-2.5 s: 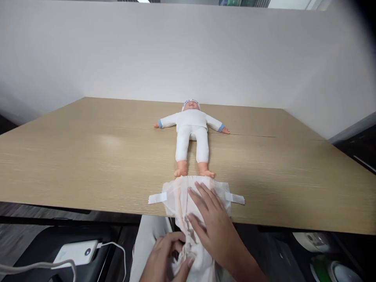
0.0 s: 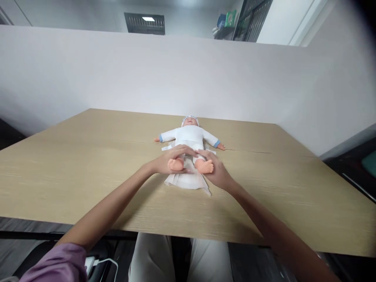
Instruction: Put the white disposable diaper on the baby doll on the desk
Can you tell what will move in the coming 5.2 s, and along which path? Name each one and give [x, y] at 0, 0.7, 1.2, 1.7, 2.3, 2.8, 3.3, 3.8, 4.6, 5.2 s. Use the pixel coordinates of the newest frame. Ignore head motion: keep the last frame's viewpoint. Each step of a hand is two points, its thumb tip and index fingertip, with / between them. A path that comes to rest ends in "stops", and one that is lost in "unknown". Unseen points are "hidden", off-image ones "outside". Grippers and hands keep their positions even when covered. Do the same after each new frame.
white disposable diaper: [188, 177] [188, 177] [189, 172] [191, 146] [191, 156] [192, 162] [193, 161] [190, 159] [186, 161] [187, 161]
left hand: [193, 172]/[200, 158] [168, 177]/[179, 172] [177, 179]/[182, 170] [187, 132]/[184, 136] [179, 136]/[176, 142] [207, 153]/[203, 144] [206, 154]/[203, 144] [199, 153]/[203, 133] [167, 154]/[160, 157] [184, 140]/[182, 148]
right hand: [199, 167]/[196, 150] [213, 175]/[202, 174] [198, 190]/[195, 174] [202, 136]/[200, 140] [212, 153]/[213, 153] [214, 159]/[219, 160] [211, 145]/[214, 150] [200, 152]/[195, 144] [177, 148]/[182, 147] [181, 146]/[184, 148]

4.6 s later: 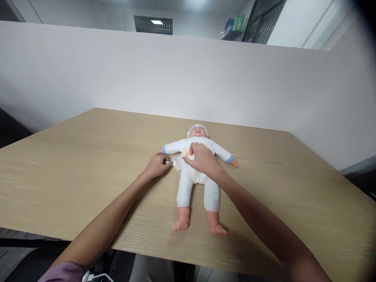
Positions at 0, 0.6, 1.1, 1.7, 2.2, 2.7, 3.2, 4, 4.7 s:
left hand: [173, 162]/[166, 164] [194, 148]/[190, 156] [188, 149]/[183, 150] [198, 180]/[188, 180] [195, 179]/[191, 180] [196, 180]/[190, 177] [195, 178]/[186, 169] [197, 179]/[194, 178] [195, 174]/[193, 175]
right hand: [185, 156]/[191, 155] [189, 154]/[193, 156] [201, 150]/[198, 149] [204, 181]/[208, 186] [202, 185]/[203, 184] [201, 183]/[204, 183] [206, 181]/[209, 178] [205, 179]/[209, 178] [208, 178]/[208, 180]

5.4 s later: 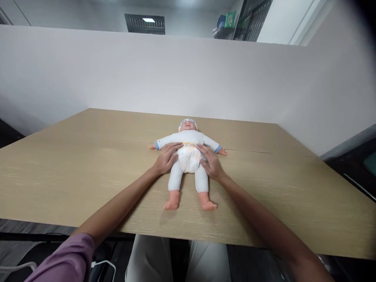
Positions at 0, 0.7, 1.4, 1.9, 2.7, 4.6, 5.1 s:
baby doll in white outfit: [189, 145] [188, 147] [214, 222] outside outside outside outside
white disposable diaper: [189, 158] [189, 160] [232, 257] outside outside hidden hidden
left hand: [176, 154]/[183, 146] [171, 147]/[167, 137] [175, 231]/[169, 220] outside outside outside outside
right hand: [201, 159]/[196, 147] [209, 148]/[211, 140] [229, 194]/[223, 184] outside outside/[217, 280] unknown

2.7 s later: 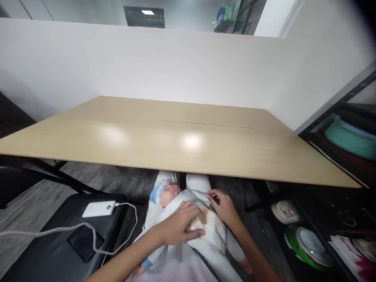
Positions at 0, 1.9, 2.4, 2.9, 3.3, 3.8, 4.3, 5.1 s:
baby doll in white outfit: [188, 218] [179, 217] [177, 218] [177, 219] [175, 220] [189, 207] [192, 171] [190, 134]
white disposable diaper: [210, 229] hidden hidden [205, 202] [205, 202] hidden hidden hidden
left hand: [205, 236]/[206, 225] [225, 256]/[223, 230] [217, 261]/[220, 235] [217, 263]/[218, 236] [215, 249]/[214, 234] [154, 208]/[149, 185] [170, 160]/[167, 149] [172, 126]/[168, 123]

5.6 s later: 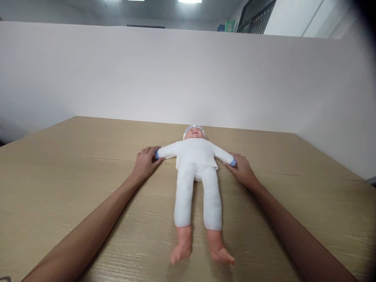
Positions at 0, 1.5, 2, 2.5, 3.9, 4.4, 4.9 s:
white disposable diaper: hidden outside outside outside outside [191, 218] [192, 207]

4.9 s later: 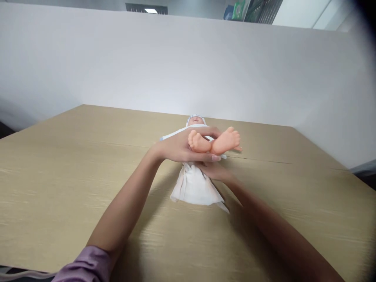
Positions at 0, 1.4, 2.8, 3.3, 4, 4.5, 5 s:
baby doll in white outfit: [199, 139] [198, 147] [202, 157] stops
white disposable diaper: [195, 184] [197, 186] [199, 156] [202, 170] [202, 176] [201, 178] [204, 172]
left hand: [219, 160]/[226, 146] [173, 190]/[189, 185] [195, 138]/[194, 143] [193, 138]/[191, 140] [219, 168]/[214, 154] [217, 168]/[212, 155] [203, 162]/[204, 148]
right hand: [196, 157]/[192, 154] [227, 190]/[214, 189] [209, 144]/[211, 153] [226, 163]/[228, 165] [230, 167]/[235, 176] [209, 154]/[214, 161] [217, 174]/[210, 158]

